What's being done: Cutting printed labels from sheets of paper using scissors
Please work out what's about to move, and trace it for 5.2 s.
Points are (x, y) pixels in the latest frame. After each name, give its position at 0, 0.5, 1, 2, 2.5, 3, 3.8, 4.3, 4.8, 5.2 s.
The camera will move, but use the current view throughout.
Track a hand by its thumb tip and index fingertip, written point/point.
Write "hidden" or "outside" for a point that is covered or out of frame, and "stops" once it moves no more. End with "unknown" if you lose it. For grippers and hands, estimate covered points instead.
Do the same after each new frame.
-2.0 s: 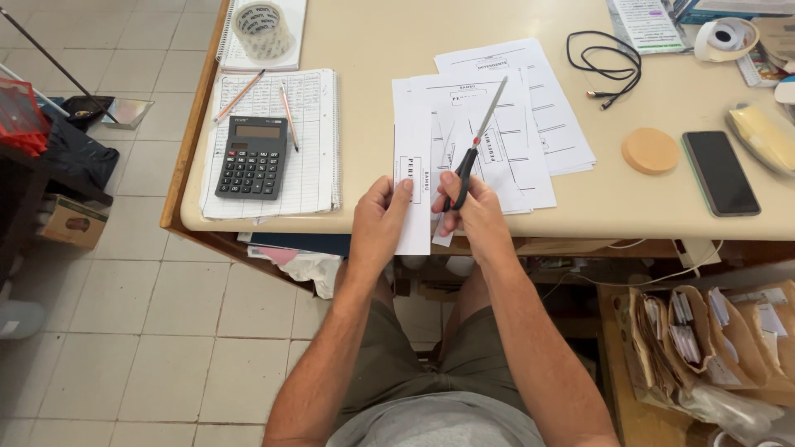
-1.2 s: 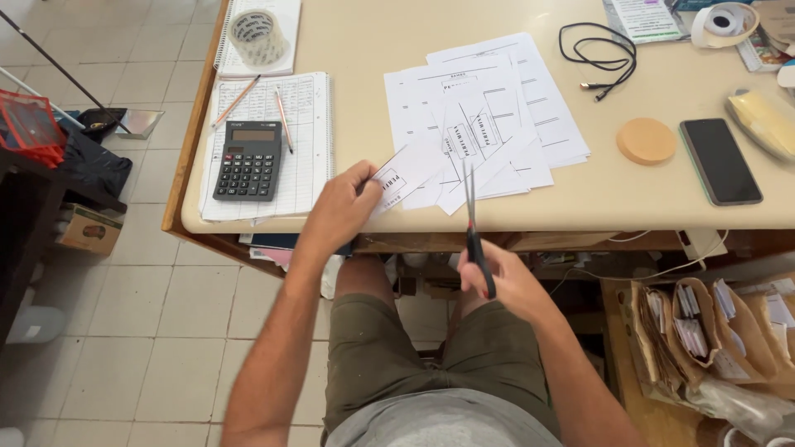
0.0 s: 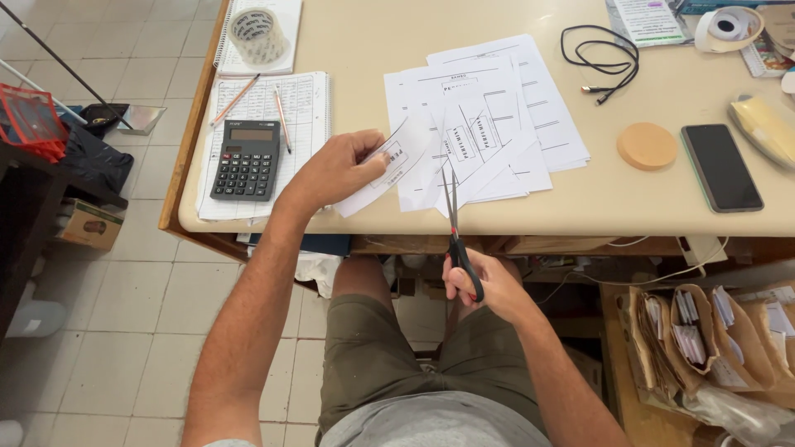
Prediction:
black-handled scissors: (455, 232) (449, 230) (449, 232) (448, 208) (447, 205) (446, 204) (449, 203) (450, 234) (436, 224) (437, 216)
printed paper label strip: (385, 164) (389, 159) (387, 170) (392, 173) (392, 172) (392, 172) (392, 169) (364, 157) (379, 178) (381, 178)
left hand: (382, 163)/(377, 169) (377, 163)/(386, 155) (387, 160)/(390, 169) (398, 168)/(400, 175) (397, 167)/(399, 175) (397, 167)/(400, 175) (391, 158)/(392, 165) (372, 158)/(373, 160) (382, 179)/(385, 178) (385, 179)/(390, 178)
right hand: (446, 268)/(446, 276) (441, 266)/(443, 275) (438, 270)/(443, 279) (436, 243)/(439, 255) (434, 241)/(442, 257) (434, 240)/(444, 256) (434, 238)/(443, 254) (434, 267)/(432, 279) (418, 261)/(421, 270) (421, 254)/(424, 265)

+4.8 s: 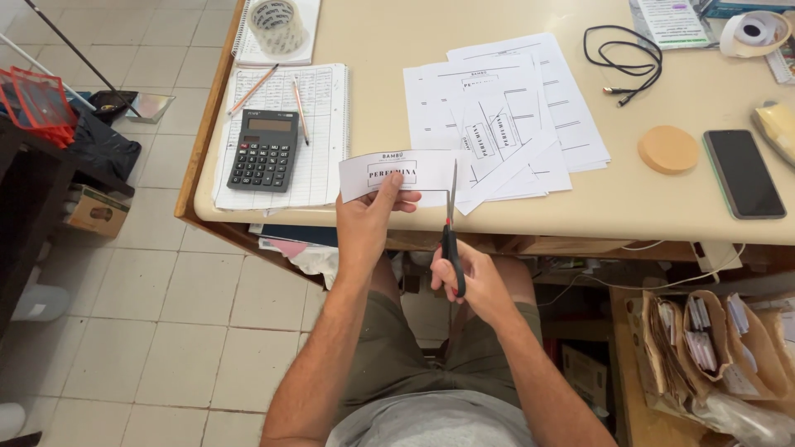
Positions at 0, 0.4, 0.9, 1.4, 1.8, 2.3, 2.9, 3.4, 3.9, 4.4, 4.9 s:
black-handled scissors: (450, 222) (451, 214) (452, 212) (451, 209) (450, 207) (448, 205) (486, 244) (500, 293) (495, 300) (498, 294) (571, 251)
printed paper label strip: (395, 174) (398, 173) (399, 173) (397, 173) (396, 170) (396, 170) (383, 154) (379, 146) stops
printed paper label strip: (479, 137) (479, 137) (479, 137) (479, 137) (479, 137) (479, 137) (479, 137) (479, 137) (474, 131) (484, 76) (468, 28)
left hand: (398, 174)/(401, 174) (401, 175)/(406, 174) (401, 175)/(407, 174) (401, 173)/(407, 173) (401, 171)/(407, 173) (399, 170)/(403, 173) (378, 162)/(368, 145) (446, 148)/(439, 126) (463, 115)/(456, 87) (467, 42)/(462, 47) (456, 20)/(453, 33)
right hand: (431, 258)/(432, 268) (434, 252)/(435, 263) (433, 248)/(436, 262) (431, 247)/(436, 262) (431, 240)/(438, 258) (433, 238)/(441, 256) (459, 279)/(463, 284) (478, 326)/(480, 336) (475, 333)/(477, 342) (477, 325)/(478, 333) (530, 273)/(525, 278)

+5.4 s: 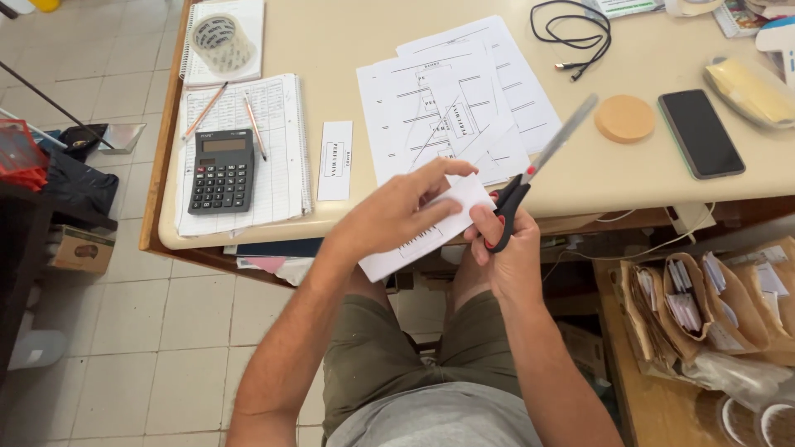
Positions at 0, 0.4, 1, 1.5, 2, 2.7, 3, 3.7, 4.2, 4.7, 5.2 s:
black-handled scissors: (529, 173) (516, 195) (455, 252) (455, 246) (453, 244) (451, 232) (449, 222) (462, 207) (501, 201) (503, 185) (438, 244)
printed paper label strip: (422, 232) (427, 207) (399, 213) (397, 213) (396, 214) (396, 204) (392, 194) (379, 163) (386, 185) (395, 198) (377, 191)
left hand: (457, 206)/(470, 172) (434, 199)/(429, 203) (415, 203)/(404, 216) (414, 203)/(405, 215) (413, 203)/(403, 215) (411, 194)/(403, 205) (406, 183)/(400, 195) (371, 141)/(368, 141) (358, 176)/(350, 173) (400, 199)/(403, 206) (391, 195)/(405, 215)
right hand: (474, 207)/(480, 205) (474, 223)/(473, 234) (439, 294)/(439, 293) (436, 285)/(439, 287) (434, 284)/(439, 288) (435, 272)/(444, 282) (434, 258)/(444, 271) (445, 242)/(447, 254) (451, 232)/(450, 223) (467, 219)/(466, 224) (419, 282)/(423, 282)

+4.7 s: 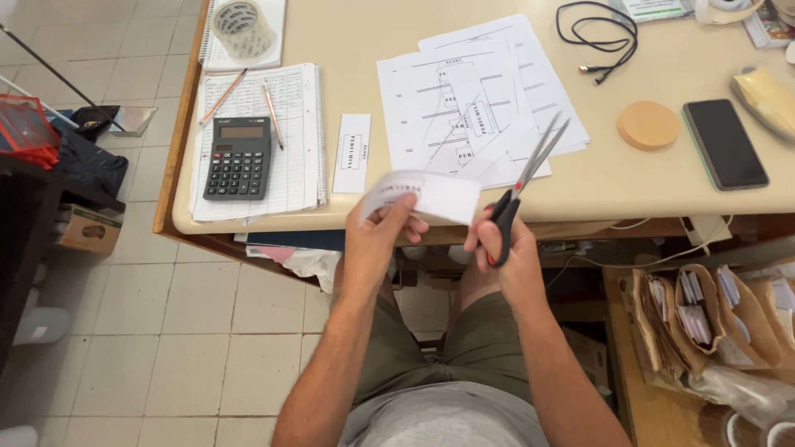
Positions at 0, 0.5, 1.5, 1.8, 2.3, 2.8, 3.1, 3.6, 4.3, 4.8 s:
black-handled scissors: (518, 186) (448, 242) (448, 227) (448, 226) (447, 214) (451, 214) (456, 271) (458, 295) (468, 299) (474, 303)
printed paper label strip: (352, 153) (352, 153) (352, 153) (352, 153) (352, 153) (352, 153) (352, 153) (352, 153) (400, 121) hidden
printed paper label strip: (410, 194) (387, 185) (387, 185) (389, 185) (390, 175) (385, 174) (352, 158) (357, 143) (392, 125) (369, 140)
left hand: (414, 194)/(416, 202) (405, 190)/(418, 211) (411, 191)/(422, 210) (412, 191)/(422, 210) (411, 184)/(421, 204) (400, 188)/(404, 198) (331, 175)/(333, 163) (341, 157)/(332, 134) (377, 140)/(358, 108) (469, 98)/(455, 52)
right hand: (479, 218)/(477, 224) (428, 279)/(430, 280) (425, 265)/(432, 273) (426, 264)/(434, 275) (428, 249)/(438, 265) (432, 250)/(440, 264) (442, 314)/(449, 317) (447, 333)/(454, 341) (456, 335)/(462, 344) (462, 332)/(465, 344)

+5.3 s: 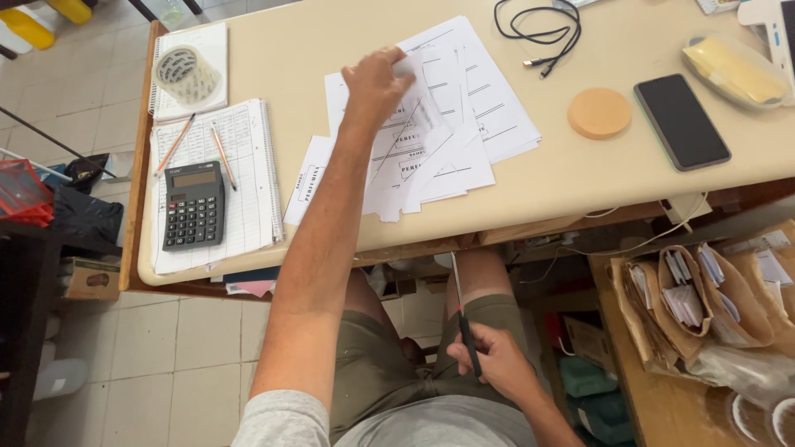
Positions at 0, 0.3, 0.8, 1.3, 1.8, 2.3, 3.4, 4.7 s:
black-handled scissors: (461, 310) (463, 301) (415, 267) (408, 247) (408, 242) (408, 240) (414, 220) (477, 217)
printed paper label strip: (420, 106) (378, 52) (324, 186) (330, 220) (330, 217) (331, 215) (323, 206) (364, 286)
left hand: (410, 76)/(412, 70) (335, 43)/(334, 48) (280, 196)/(277, 193) (287, 228)/(281, 224) (284, 225)/(279, 220) (285, 223)/(281, 219) (286, 212)/(283, 210) (388, 247)/(386, 253)
right hand: (448, 344)/(455, 353) (446, 338)/(452, 347) (403, 308)/(401, 308) (395, 288)/(397, 292) (393, 285)/(399, 292) (395, 282)/(402, 291) (399, 256)/(410, 272) (427, 262)/(435, 252)

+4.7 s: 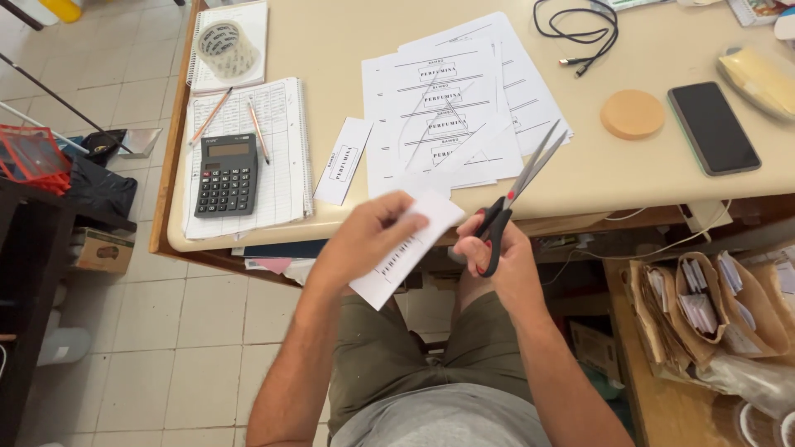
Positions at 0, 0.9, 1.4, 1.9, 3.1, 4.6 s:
black-handled scissors: (511, 197) (452, 286) (444, 267) (444, 263) (444, 210) (458, 295)
printed paper label strip: (402, 251) (378, 233) (383, 242) (385, 239) (389, 185) (344, 151)
left hand: (423, 219)/(419, 225) (397, 219)/(368, 225) (401, 228)/(398, 231) (406, 227)/(400, 232) (404, 173)/(403, 176) (354, 169)/(348, 141)
right hand: (458, 238)/(465, 231) (441, 329)/(447, 329) (430, 308)/(434, 309) (430, 305)/(436, 308) (431, 247)/(442, 260) (449, 328)/(462, 334)

